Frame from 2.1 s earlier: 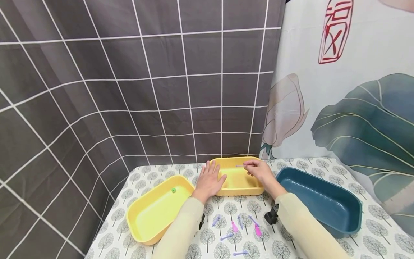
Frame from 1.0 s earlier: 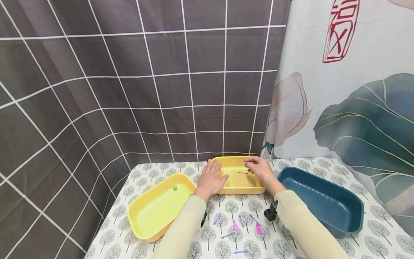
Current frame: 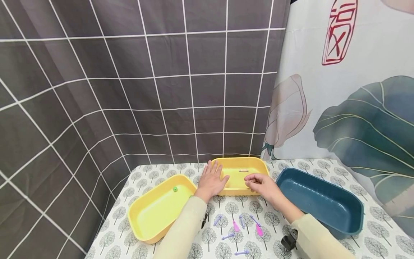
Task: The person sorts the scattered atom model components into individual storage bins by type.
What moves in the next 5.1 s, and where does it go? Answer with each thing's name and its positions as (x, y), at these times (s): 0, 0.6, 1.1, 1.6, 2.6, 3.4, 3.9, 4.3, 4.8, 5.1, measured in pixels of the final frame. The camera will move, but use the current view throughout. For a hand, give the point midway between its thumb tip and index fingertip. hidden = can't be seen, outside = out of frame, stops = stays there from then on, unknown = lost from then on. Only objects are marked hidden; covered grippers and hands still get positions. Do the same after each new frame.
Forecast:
purple plastic bond rod: (255, 221) (255, 221) (255, 221) (255, 221) (255, 221) (253, 220) (255, 215) (253, 201) (249, 188) (249, 182)
right hand: (248, 183) (253, 197) (256, 207) (260, 215) (261, 227) (262, 225) (262, 217) (259, 204) (256, 190) (257, 183)

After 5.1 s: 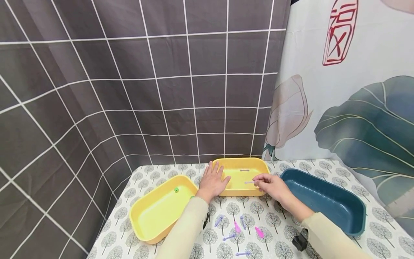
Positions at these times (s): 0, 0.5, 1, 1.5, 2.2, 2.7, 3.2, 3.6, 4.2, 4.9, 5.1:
purple plastic bond rod: (250, 183) (248, 175) (249, 169) (247, 168) (246, 181) stops
right hand: (258, 184) (257, 175) (257, 170) (255, 168) (255, 171) (254, 179) (252, 188) (249, 197) (246, 208) (245, 218) (244, 221)

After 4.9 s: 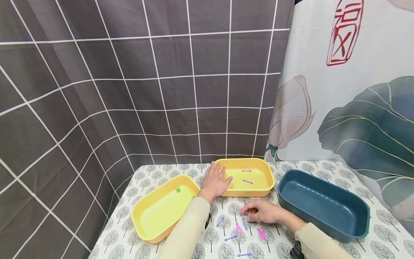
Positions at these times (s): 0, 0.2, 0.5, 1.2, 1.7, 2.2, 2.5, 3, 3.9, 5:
purple plastic bond rod: (245, 224) (245, 224) (246, 224) (242, 219) (246, 211) (247, 200) (247, 198) (249, 187) (250, 173) (250, 165)
right hand: (247, 219) (246, 221) (247, 222) (249, 219) (251, 210) (253, 202) (253, 198) (255, 188) (258, 174) (257, 166)

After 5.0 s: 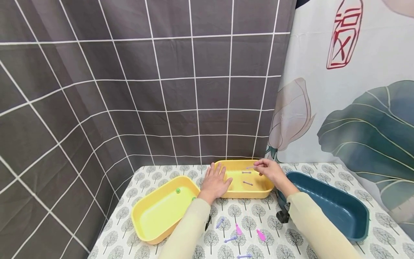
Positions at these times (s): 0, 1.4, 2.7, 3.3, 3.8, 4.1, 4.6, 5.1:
right hand: (257, 167) (247, 182) (232, 208) (228, 214) (227, 218) (227, 220) (226, 223) (226, 225)

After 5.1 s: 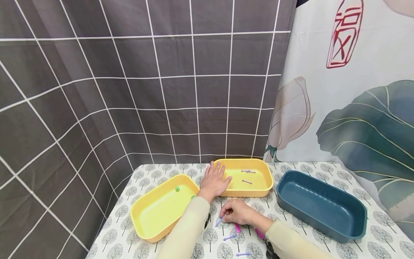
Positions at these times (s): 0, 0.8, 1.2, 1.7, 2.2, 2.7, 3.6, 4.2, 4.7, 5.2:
purple plastic bond rod: (220, 221) (224, 216) (229, 212) (234, 205) (236, 195) (242, 185) (250, 171) (252, 168) (251, 175) (251, 175)
right hand: (225, 223) (232, 217) (235, 212) (240, 204) (244, 196) (250, 186) (258, 173) (259, 169) (259, 167) (257, 171)

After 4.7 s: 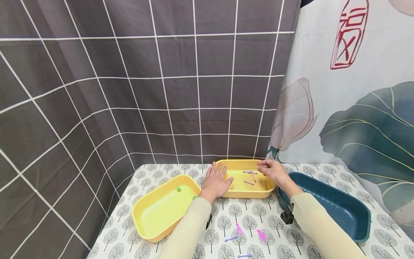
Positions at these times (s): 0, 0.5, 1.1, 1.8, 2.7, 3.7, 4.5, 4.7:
right hand: (261, 168) (259, 172) (255, 182) (249, 201) (242, 232) (239, 241) stops

